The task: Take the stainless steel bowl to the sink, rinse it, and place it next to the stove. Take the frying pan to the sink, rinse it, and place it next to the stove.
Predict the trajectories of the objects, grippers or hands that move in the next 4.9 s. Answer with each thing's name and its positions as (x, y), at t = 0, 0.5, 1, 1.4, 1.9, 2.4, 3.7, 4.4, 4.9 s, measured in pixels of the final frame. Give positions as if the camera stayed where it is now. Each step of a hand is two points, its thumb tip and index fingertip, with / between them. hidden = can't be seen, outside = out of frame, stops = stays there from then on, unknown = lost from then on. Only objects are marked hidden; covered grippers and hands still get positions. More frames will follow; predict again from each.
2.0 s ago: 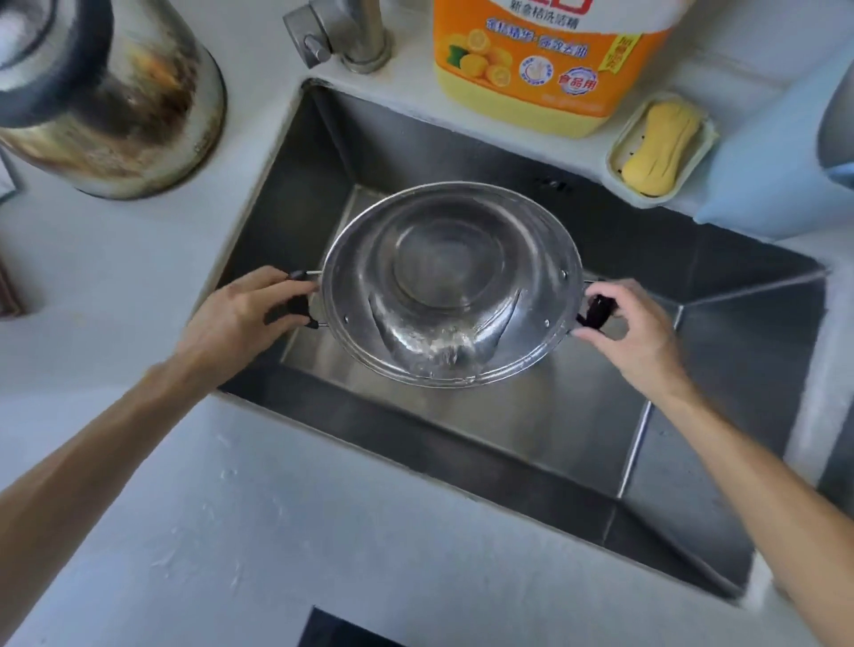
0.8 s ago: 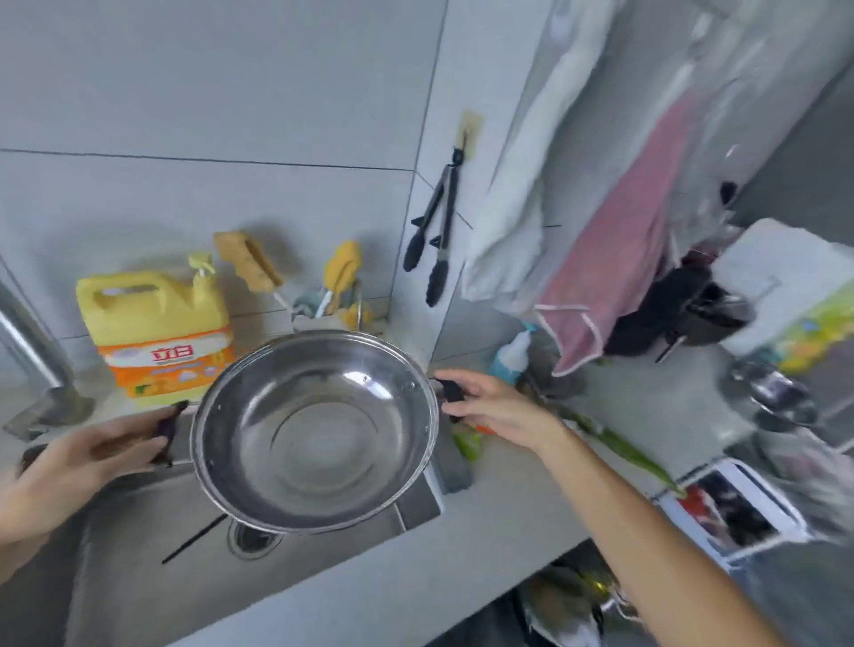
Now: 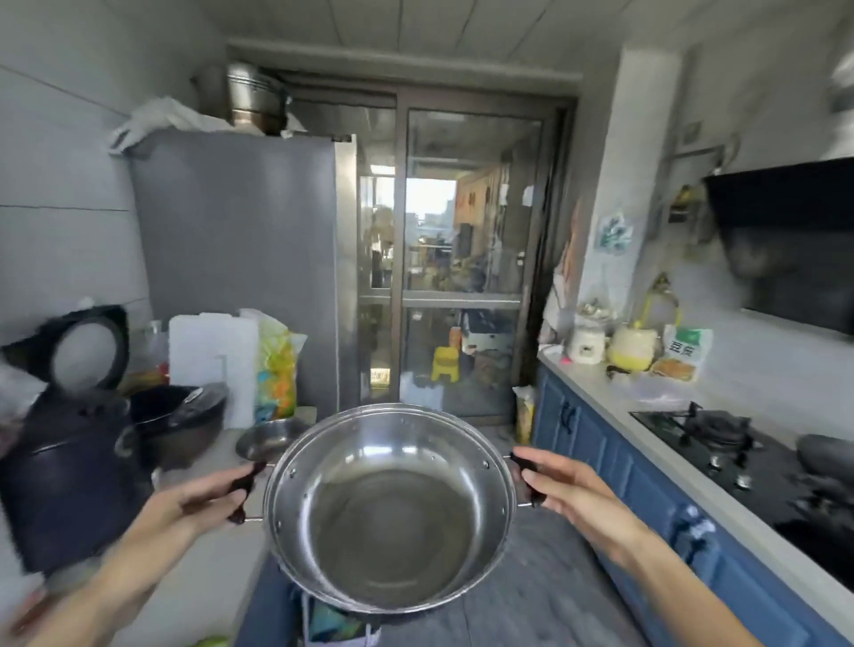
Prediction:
stainless steel bowl with two black handles: (390, 508) (564, 407) (568, 362) (577, 372) (613, 383) (616, 396) (551, 298) (551, 298) hidden
left hand: (244, 507)/(261, 474) (491, 374)/(495, 364) (519, 334)/(524, 328) (536, 347)/(542, 343) (581, 355)/(587, 353) (591, 365)/(598, 363) (579, 251)/(588, 251) (600, 262)/(624, 268) (655, 281)/(685, 287)
right hand: (524, 486)/(510, 456) (657, 401)/(650, 392) (619, 354)/(625, 360) (621, 375)/(622, 367) (647, 390)/(650, 383) (640, 406)/(647, 398) (590, 258)/(603, 250) (590, 274)/(602, 267) (604, 292)/(621, 281)

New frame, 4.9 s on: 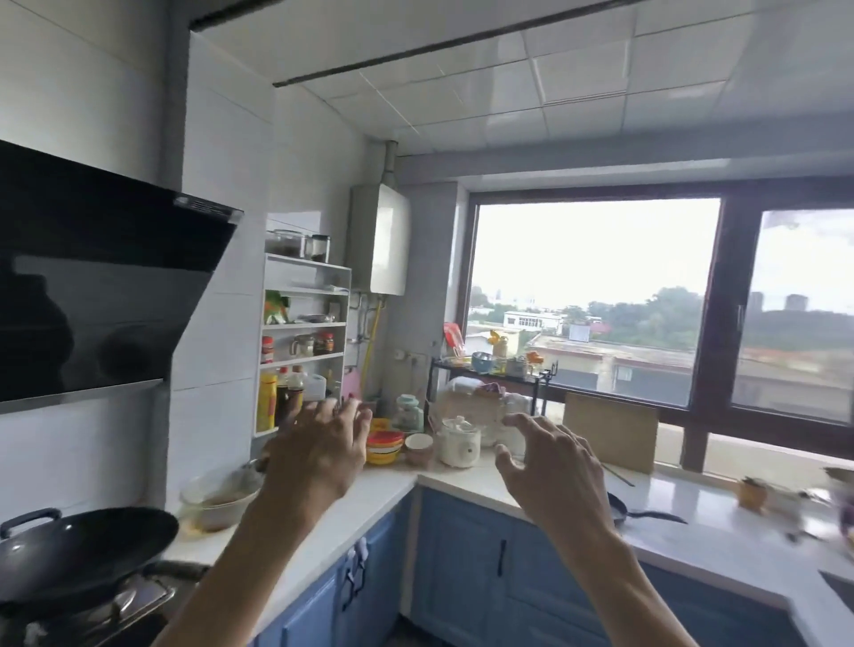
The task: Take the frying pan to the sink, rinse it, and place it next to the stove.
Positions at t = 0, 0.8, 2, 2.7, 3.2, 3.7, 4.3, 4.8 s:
black frying pan: (614, 511) (614, 511) (593, 496) (622, 498) (807, 538) outside outside outside
left hand: (366, 408)/(359, 398) (538, 394)/(530, 383) (565, 482)/(564, 478) (592, 486)/(597, 476) (761, 510)/(777, 498) outside outside outside
right hand: (495, 443)/(499, 410) (609, 411)/(609, 401) (635, 504)/(631, 498) (668, 509)/(665, 505) outside outside outside outside

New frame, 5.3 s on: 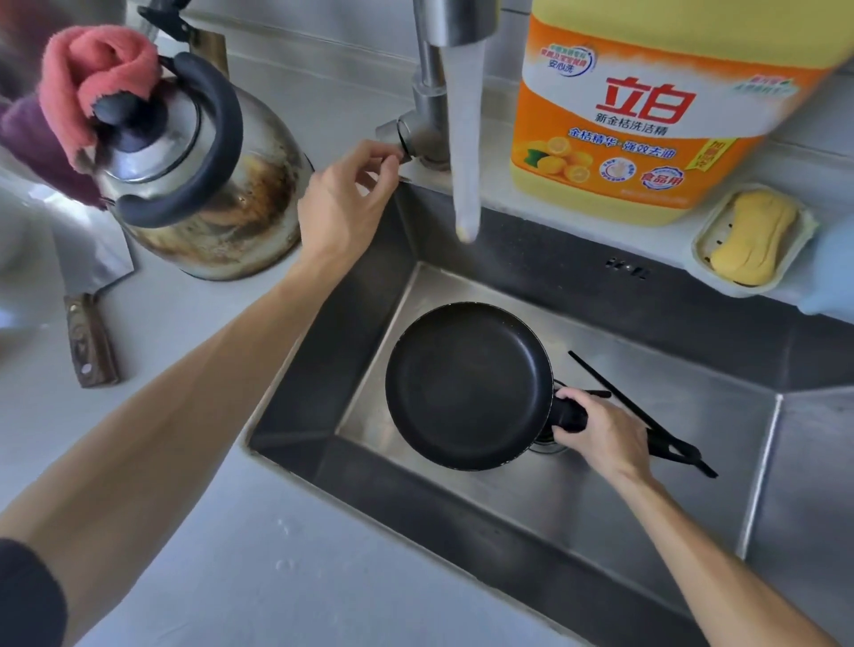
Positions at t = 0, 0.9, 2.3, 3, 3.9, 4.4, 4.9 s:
black frying pan: (470, 386) (492, 391) (490, 340) (481, 383) (506, 388) (484, 372) (457, 366)
metal faucet handle: (392, 139) (391, 160) stops
left hand: (392, 158)/(394, 152) (405, 425)/(416, 390) (377, 344)/(422, 300) (386, 414)/(403, 391) (433, 388)/(431, 314) (393, 424)/(398, 283) (376, 425)/(396, 264)
right hand: (557, 430)/(558, 396) (622, 413)/(606, 374) (579, 423)/(597, 396) (611, 403)/(597, 359) (639, 388)/(638, 363) (595, 417)/(593, 322) (551, 453)/(544, 338)

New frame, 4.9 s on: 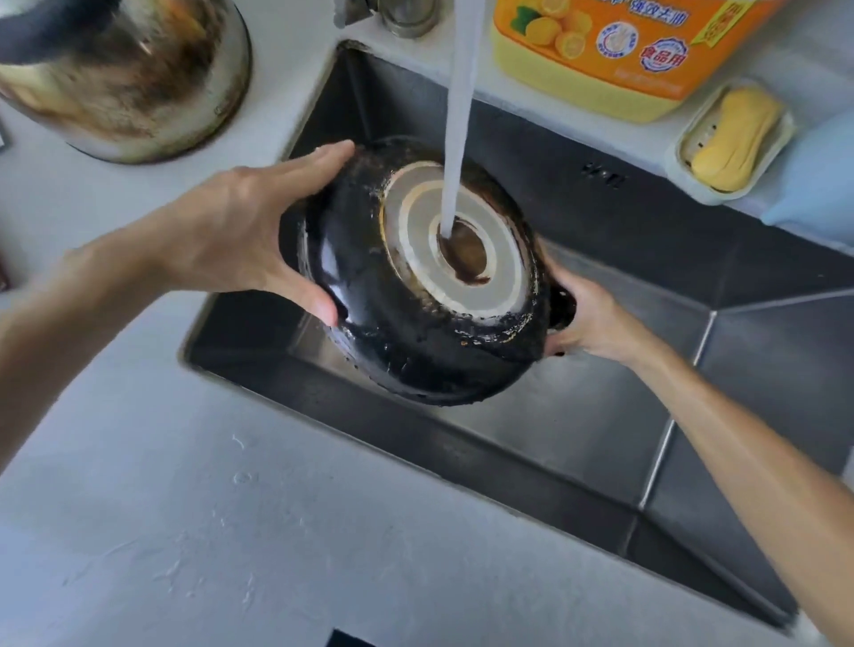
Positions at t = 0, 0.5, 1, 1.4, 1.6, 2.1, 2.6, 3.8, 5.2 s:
black frying pan: (427, 271) (470, 256) (425, 284) (458, 324) (467, 278) (440, 296) (443, 311) (439, 313) (462, 237)
metal faucet handle: (350, 11) (350, 11) (350, 11) hidden hidden hidden hidden outside hidden
left hand: (341, 327)/(359, 144) (388, 355)/(356, 201) (340, 357)/(379, 163) (362, 334)/(368, 258) (378, 272)/(393, 254) (348, 271)/(355, 219) (366, 355)/(374, 250) (416, 99)/(346, 15) (350, 300)/(373, 190)
right hand: (518, 361)/(515, 248) (576, 328)/(586, 175) (501, 380)/(515, 262) (575, 343)/(533, 295) (579, 273)/(571, 347) (515, 329)/(530, 243) (507, 375)/(528, 264) (499, 375)/(520, 268) (535, 333)/(584, 192)

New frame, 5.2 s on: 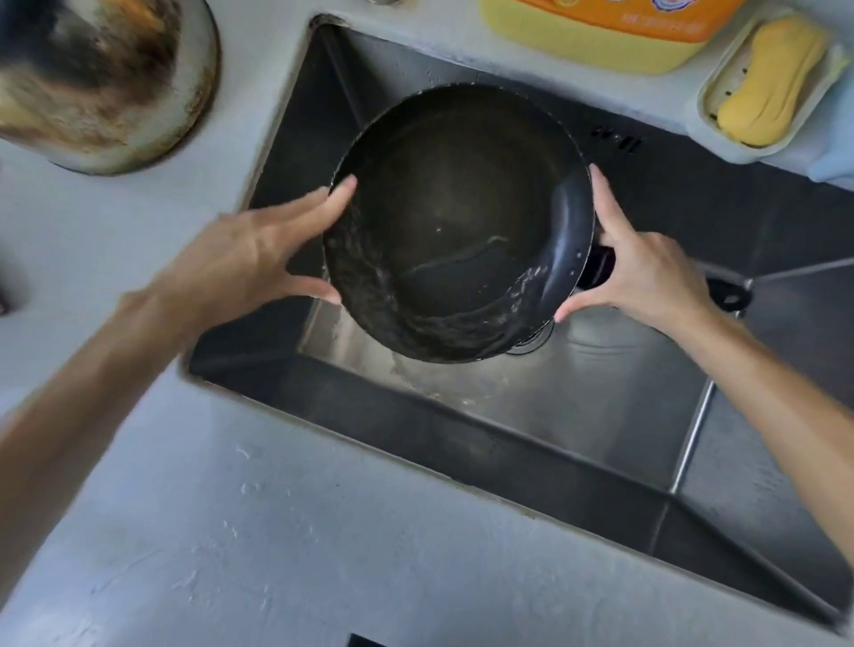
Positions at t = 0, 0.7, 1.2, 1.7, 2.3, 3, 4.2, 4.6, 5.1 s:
black frying pan: (458, 223) (455, 300) (498, 192) (693, 176) hidden hidden hidden hidden outside
left hand: (343, 301)/(357, 180) (332, 344)/(361, 256) (326, 266)/(294, 152) (392, 287)/(392, 33) unknown
right hand: (545, 321)/(592, 161) (572, 362)/(563, 215) (635, 315)/(745, 135) outside unknown

